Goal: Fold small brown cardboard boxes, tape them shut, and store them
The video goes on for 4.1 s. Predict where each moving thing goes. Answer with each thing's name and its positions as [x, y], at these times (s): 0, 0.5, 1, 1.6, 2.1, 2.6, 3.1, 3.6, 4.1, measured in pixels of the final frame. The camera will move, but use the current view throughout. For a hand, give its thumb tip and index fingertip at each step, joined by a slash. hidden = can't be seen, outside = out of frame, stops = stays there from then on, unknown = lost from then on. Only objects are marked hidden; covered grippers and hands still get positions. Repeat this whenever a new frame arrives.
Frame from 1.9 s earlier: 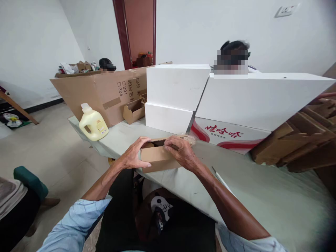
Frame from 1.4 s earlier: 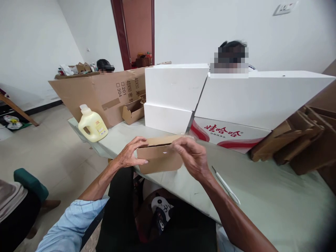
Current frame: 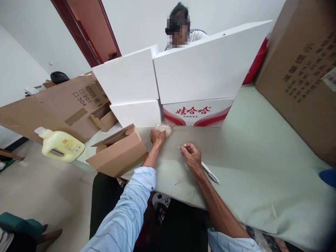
crumpled ball of clear tape: [164, 131] [170, 156] [171, 166] [170, 161] [172, 163] [170, 161] [169, 158] [167, 158] [170, 160]
strip of clear tape: [180, 147] [182, 156] [181, 161] hidden hidden hidden hidden hidden hidden
left hand: [165, 131]/[156, 126] [172, 165]/[161, 146] [162, 179]/[168, 169] [168, 172]/[167, 167] [167, 171]/[168, 171] [165, 164]/[165, 161] [169, 162]/[167, 161] [170, 172]/[168, 161] [170, 168]/[168, 159]
right hand: [179, 145]/[183, 148] [185, 152]/[187, 154] [184, 156]/[186, 159] [179, 154]/[183, 158] [180, 152]/[183, 156] [178, 156]/[183, 158] [167, 164]/[169, 165] [168, 162]/[170, 164] [170, 155]/[171, 159]

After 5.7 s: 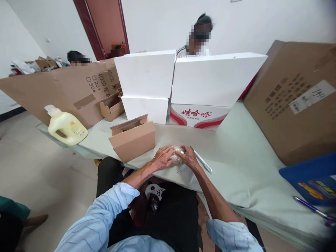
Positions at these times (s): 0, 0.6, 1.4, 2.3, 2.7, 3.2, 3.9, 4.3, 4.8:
small brown cardboard box: [133, 139] [133, 139] [137, 149] [140, 154] [140, 152] [144, 150] [325, 129] [259, 122] [235, 118]
crumpled ball of clear tape: [177, 155] [173, 126] stops
left hand: [173, 162]/[176, 153] [133, 157]/[128, 147] [122, 158]/[125, 139] [114, 170]/[121, 142] [125, 149]/[108, 130] [131, 140]/[110, 128] [138, 148]/[135, 142] [144, 155]/[143, 153] [144, 154]/[143, 153]

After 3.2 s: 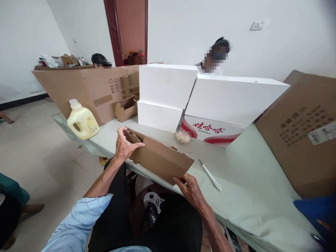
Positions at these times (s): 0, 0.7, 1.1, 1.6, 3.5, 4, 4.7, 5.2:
small brown cardboard box: [159, 157] outside [278, 148] [251, 139] hidden hidden [254, 134] [254, 134]
small brown cardboard box: [127, 109] [127, 109] [127, 109] [127, 109] [127, 109] [127, 109] [127, 121] [126, 121]
left hand: [144, 144]/[127, 129] [148, 153]/[145, 146] [152, 161]/[151, 159] [151, 160]/[150, 159] [153, 159]/[151, 156] [148, 153]/[146, 147] [126, 133]/[123, 133] [127, 131]/[123, 132]
right hand: [174, 176]/[178, 184] [276, 193]/[267, 203] [264, 170]/[262, 175] [240, 151]/[245, 152] unknown

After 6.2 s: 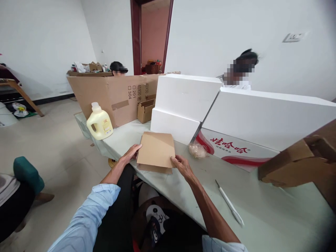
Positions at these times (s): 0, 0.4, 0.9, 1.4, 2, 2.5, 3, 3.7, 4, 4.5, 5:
small brown cardboard box: [156, 151] [174, 164] [176, 169] [175, 176] [177, 196] [175, 183] [176, 180] [174, 181] [169, 177] [164, 166] [165, 164]
strip of clear tape: hidden hidden hidden hidden hidden [172, 189] [176, 186] [193, 173] [217, 165] hidden hidden
left hand: [144, 144]/[141, 148] [152, 173]/[151, 154] [153, 179]/[156, 154] [144, 184]/[163, 162] [143, 202]/[162, 182] [139, 184]/[151, 184] [143, 183]/[155, 182] [141, 183]/[151, 185] [143, 183]/[150, 173] [143, 175]/[149, 160] [144, 174]/[151, 159]
right hand: [171, 156]/[169, 157] [188, 184]/[190, 176] [189, 192]/[193, 184] [197, 197]/[201, 187] [201, 222]/[198, 215] [197, 216]/[196, 207] [188, 196]/[182, 191] [202, 174]/[198, 181] [222, 165]/[218, 168] [205, 151]/[201, 152] [195, 153]/[194, 152]

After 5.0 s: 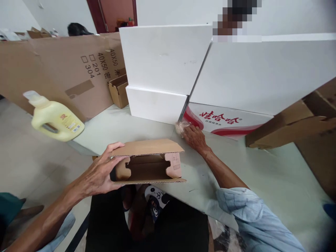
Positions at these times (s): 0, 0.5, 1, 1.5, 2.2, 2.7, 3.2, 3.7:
small brown cardboard box: [147, 162] [158, 168] [160, 170] [162, 166] [163, 158] [155, 157] [232, 150] hidden
left hand: [124, 177]/[129, 157] [126, 186]/[139, 152] [128, 183]/[147, 146] [129, 179]/[135, 143] [141, 149]/[120, 129] [141, 142]/[120, 127] [143, 150]/[136, 138] [150, 160]/[148, 156]
right hand: [184, 132]/[183, 130] [194, 136]/[192, 128] [185, 174]/[174, 169] [187, 173]/[185, 156] [187, 167]/[187, 158] [187, 181]/[189, 188] [259, 205]/[248, 210] unknown

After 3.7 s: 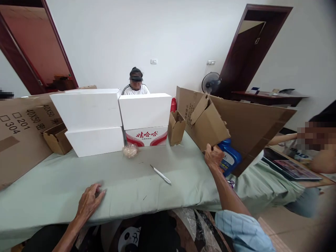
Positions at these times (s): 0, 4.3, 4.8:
left hand: [103, 190]/[102, 187] [53, 157]/[54, 146] [62, 137]/[61, 134]

